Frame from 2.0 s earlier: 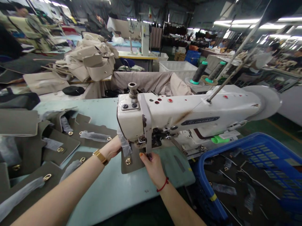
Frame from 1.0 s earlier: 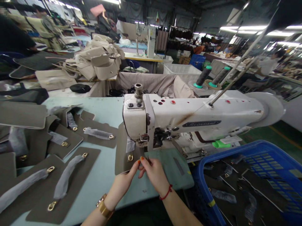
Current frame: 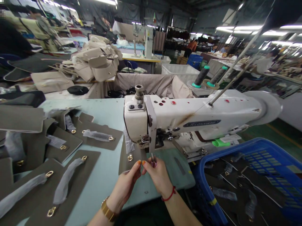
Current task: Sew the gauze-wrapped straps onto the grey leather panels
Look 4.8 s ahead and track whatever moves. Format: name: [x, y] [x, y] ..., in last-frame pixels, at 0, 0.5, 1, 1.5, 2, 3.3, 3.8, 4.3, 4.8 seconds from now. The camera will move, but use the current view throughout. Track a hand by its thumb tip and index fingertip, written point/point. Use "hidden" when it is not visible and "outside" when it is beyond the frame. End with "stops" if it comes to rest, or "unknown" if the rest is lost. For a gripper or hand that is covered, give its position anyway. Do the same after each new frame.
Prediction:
grey leather panel with gauze-wrapped strap: [130, 148] [128, 148] [126, 144] [125, 139] [119, 152] [112, 162] [111, 160] [114, 152] [116, 144]
small metal thread snips: [153, 161] [151, 155] [150, 155] [149, 156] [154, 157] [152, 159] [150, 163] hidden hidden
left hand: [140, 163]/[144, 164] [139, 155]/[142, 157] [138, 149]/[141, 147] [136, 146]/[139, 150] [143, 152]/[145, 153] [133, 160]/[136, 147] [134, 159]/[136, 153] [133, 147]/[134, 143] [129, 144]/[127, 145]
right hand: [143, 161]/[145, 170] [142, 153]/[142, 163] [141, 148]/[140, 158] [141, 154]/[136, 160] [147, 154]/[144, 156] [144, 156]/[144, 165] [144, 160]/[141, 170] [144, 151]/[142, 164] [142, 147]/[138, 152]

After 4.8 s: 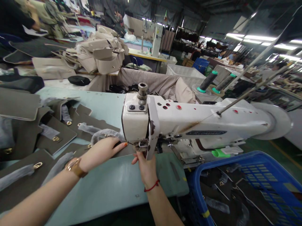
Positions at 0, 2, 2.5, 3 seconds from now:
grey leather panel with gauze-wrapped strap: [111, 143] [111, 180] [108, 180] [110, 189]
small metal thread snips: hidden [151, 162] [137, 159] [138, 159]
left hand: [125, 145]/[123, 145] [135, 155]/[140, 160] [133, 144]/[135, 139] [137, 149]/[136, 148]
right hand: [138, 149]/[133, 154] [143, 159]/[141, 166] [131, 154]/[130, 165] [133, 156]/[133, 166]

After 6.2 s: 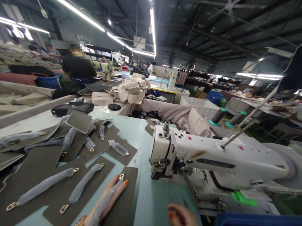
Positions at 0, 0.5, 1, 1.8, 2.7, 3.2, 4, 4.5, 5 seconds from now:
grey leather panel with gauze-wrapped strap: [120, 200] [133, 153] [144, 153] [144, 153] hidden hidden hidden hidden hidden
grey leather panel with gauze-wrapped strap: [119, 147] [119, 147] [116, 142] [120, 206] [138, 160] [145, 167] [143, 170] [144, 166] [143, 163]
small metal thread snips: hidden [143, 159] [132, 192] [134, 205] [155, 189] [158, 180] [158, 182] [158, 179] [157, 182]
left hand: [126, 183]/[128, 177] [114, 148]/[119, 141] [112, 139]/[112, 140] [122, 209]/[128, 205] [145, 168]/[145, 168] [152, 164]/[151, 163] [150, 173]/[150, 174] [151, 170]/[151, 171] [150, 168]/[148, 169]

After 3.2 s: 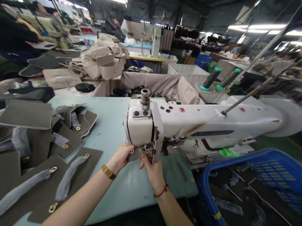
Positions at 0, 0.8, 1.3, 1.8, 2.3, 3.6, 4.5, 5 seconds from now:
grey leather panel with gauze-wrapped strap: [134, 149] [132, 152] [133, 149] [131, 145] [120, 141] [122, 164] [118, 163] [123, 163]
small metal thread snips: [150, 158] [150, 160] [150, 157] [150, 160] [152, 165] [146, 177] [131, 164] [141, 164]
left hand: [141, 144]/[140, 143] [141, 154]/[141, 154] [140, 152]/[142, 151] [139, 149]/[139, 149] [140, 152]/[138, 154] unknown
right hand: [144, 154]/[141, 167] [144, 155]/[141, 168] [144, 153]/[141, 166] [143, 157]/[139, 169] [144, 160]/[141, 172] [142, 177]/[144, 172] [127, 164]/[131, 158] [154, 165]/[150, 165]

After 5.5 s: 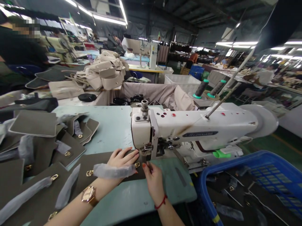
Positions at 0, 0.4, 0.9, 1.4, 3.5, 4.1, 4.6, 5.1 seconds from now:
grey leather panel with gauze-wrapped strap: [113, 169] [113, 169] [115, 165] [115, 164] [120, 153] [118, 160] [115, 160] [117, 178]
left hand: [134, 169]/[138, 156] [135, 169]/[138, 155] [136, 164]/[138, 154] [135, 162]/[137, 154] [131, 157]/[131, 156] [140, 156]/[141, 162] [140, 153]/[137, 164] [140, 154]/[142, 166]
right hand: [144, 164]/[142, 172] [144, 162]/[145, 172] [144, 163]/[144, 172] [144, 165]/[142, 174] [144, 156]/[141, 167] [144, 157]/[143, 168] [144, 168]/[144, 177] [144, 169]/[143, 178]

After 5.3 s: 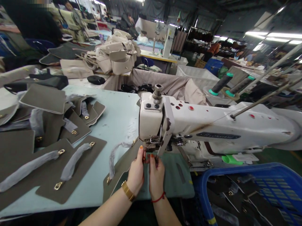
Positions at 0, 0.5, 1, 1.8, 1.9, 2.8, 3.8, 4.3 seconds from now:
grey leather panel with gauze-wrapped strap: [122, 168] [120, 167] [125, 183] [137, 184] [139, 187] [138, 181] [135, 162] [135, 161]
small metal thread snips: [156, 161] [145, 155] [150, 156] [154, 175] [155, 176] [156, 171] [153, 153] [155, 152]
right hand: [152, 156]/[147, 161] [140, 150]/[140, 160] [143, 153]/[144, 161] [147, 172]/[143, 176] [146, 172]/[143, 176] [147, 167]/[144, 170] [146, 149]/[144, 146] [149, 148]/[146, 151]

